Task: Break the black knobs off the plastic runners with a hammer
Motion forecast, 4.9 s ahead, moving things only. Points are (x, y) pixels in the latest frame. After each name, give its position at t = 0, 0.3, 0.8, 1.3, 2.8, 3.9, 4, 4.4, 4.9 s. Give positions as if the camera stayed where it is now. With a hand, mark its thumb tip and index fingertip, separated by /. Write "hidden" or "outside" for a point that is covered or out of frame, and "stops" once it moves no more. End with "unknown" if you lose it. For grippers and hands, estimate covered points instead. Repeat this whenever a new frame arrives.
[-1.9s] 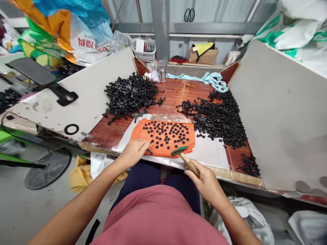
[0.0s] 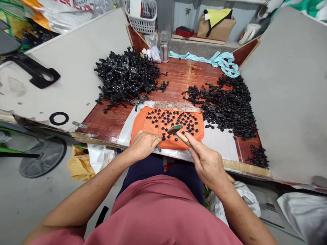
wooden-handled hammer with green head: (187, 141) (184, 138) (189, 143) (189, 149) (178, 140) (177, 144) (177, 144) (180, 145) (180, 144)
black plastic runner: (158, 148) (158, 148) (154, 137) (159, 132) (152, 142) (142, 143) (146, 138) (152, 136) (152, 137)
left hand: (160, 138)/(156, 146) (160, 139)/(156, 146) (149, 136)/(155, 129) (156, 133)/(154, 134) (153, 133)/(156, 129) (144, 122)/(147, 124) (144, 119)/(147, 122) (150, 118)/(151, 120) (150, 119)/(151, 121)
right hand: (191, 149)/(185, 132) (186, 149)/(180, 133) (193, 151)/(188, 135) (192, 156)/(188, 143) (182, 144)/(174, 130) (181, 150)/(174, 136) (181, 150)/(175, 136) (183, 151)/(177, 137) (184, 150)/(178, 137)

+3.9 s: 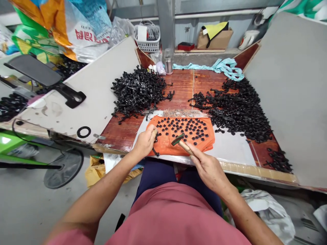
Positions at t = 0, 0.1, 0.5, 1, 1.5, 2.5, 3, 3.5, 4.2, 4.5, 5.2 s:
wooden-handled hammer with green head: (189, 150) (189, 150) (192, 151) (192, 151) (190, 151) (187, 140) (185, 136) (181, 138) (192, 136) (192, 141) (190, 138)
black plastic runner: (155, 150) (158, 146) (164, 143) (164, 144) (164, 144) (163, 143) (162, 144) (161, 144) (155, 140) (153, 132) (154, 133)
left hand: (156, 130)/(158, 133) (156, 128)/(158, 130) (160, 126)/(161, 128) (161, 127)/(162, 129) (161, 127)/(162, 130) (161, 127)/(162, 130) (161, 127)/(162, 129) (161, 128)/(162, 130) (154, 129)/(156, 128) (150, 124)/(151, 124) (154, 125)/(154, 127)
right hand: (193, 156)/(186, 142) (194, 156)/(186, 143) (196, 157)/(188, 144) (196, 156)/(189, 143) (194, 156)/(187, 143) (190, 143)/(183, 132) (187, 140)/(181, 128) (184, 140)/(176, 129) (196, 141)/(190, 128) (197, 147)/(190, 133) (194, 145)/(188, 131)

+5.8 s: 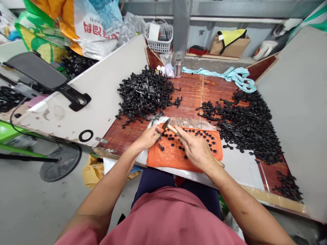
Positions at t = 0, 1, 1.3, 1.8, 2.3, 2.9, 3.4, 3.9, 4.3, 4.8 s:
wooden-handled hammer with green head: (180, 135) (178, 138) (178, 139) (179, 137) (223, 114) (234, 107) (208, 140) (208, 158) (207, 161) (204, 162)
black plastic runner: (159, 144) (158, 145) (158, 145) (156, 146) (117, 81) stops
left hand: (159, 136)/(160, 133) (159, 136)/(158, 134) (159, 136)/(157, 135) (161, 137)/(160, 136) (152, 112)/(147, 98) (173, 149)/(173, 148) (201, 141)/(200, 142) (165, 145)/(162, 152) (168, 146)/(166, 151) (167, 144)/(165, 151)
right hand: (182, 139)/(175, 126) (179, 140)/(171, 129) (178, 140)/(170, 129) (181, 141)/(177, 131) (222, 119)/(219, 120) (227, 111)/(226, 113) (202, 146)/(203, 149) (207, 164)/(203, 164) (206, 168)/(202, 164) (203, 166)/(199, 161)

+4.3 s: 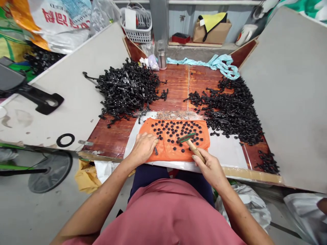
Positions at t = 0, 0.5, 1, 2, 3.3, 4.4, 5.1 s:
wooden-handled hammer with green head: (195, 150) (193, 151) (190, 150) (176, 144) (176, 142) (184, 146) (184, 144)
left hand: (157, 140)/(155, 146) (155, 138)/(154, 145) (157, 140)/(155, 146) (158, 140)/(156, 146) (158, 140)/(156, 147) (147, 130)/(147, 131) (149, 130)/(149, 133)
right hand: (194, 156)/(191, 153) (191, 155)/(188, 151) (190, 154)/(185, 150) (178, 147)/(171, 135) (178, 144)/(172, 132) (188, 150)/(180, 137) (185, 147)/(179, 136)

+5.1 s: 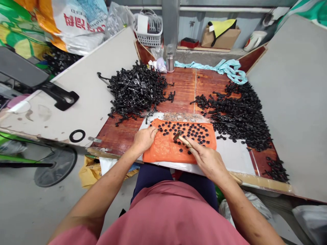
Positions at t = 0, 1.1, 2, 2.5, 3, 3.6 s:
wooden-handled hammer with green head: (191, 146) (182, 133) (176, 132) (183, 132) (179, 130) (174, 128)
right hand: (192, 149)/(186, 137) (181, 135)/(176, 125) (176, 133)/(172, 123) (185, 135)/(180, 124) (178, 131)/(174, 122) (173, 128)/(168, 120)

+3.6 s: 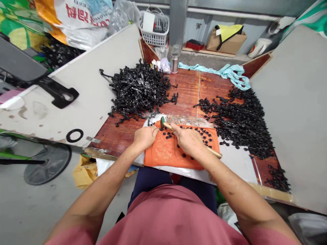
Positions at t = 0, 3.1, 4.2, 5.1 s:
wooden-handled hammer with green head: (178, 131) (193, 171) (187, 140) (180, 138)
right hand: (177, 132)/(172, 123) (193, 175)/(188, 161) (188, 143)/(182, 132) (182, 140)/(173, 128)

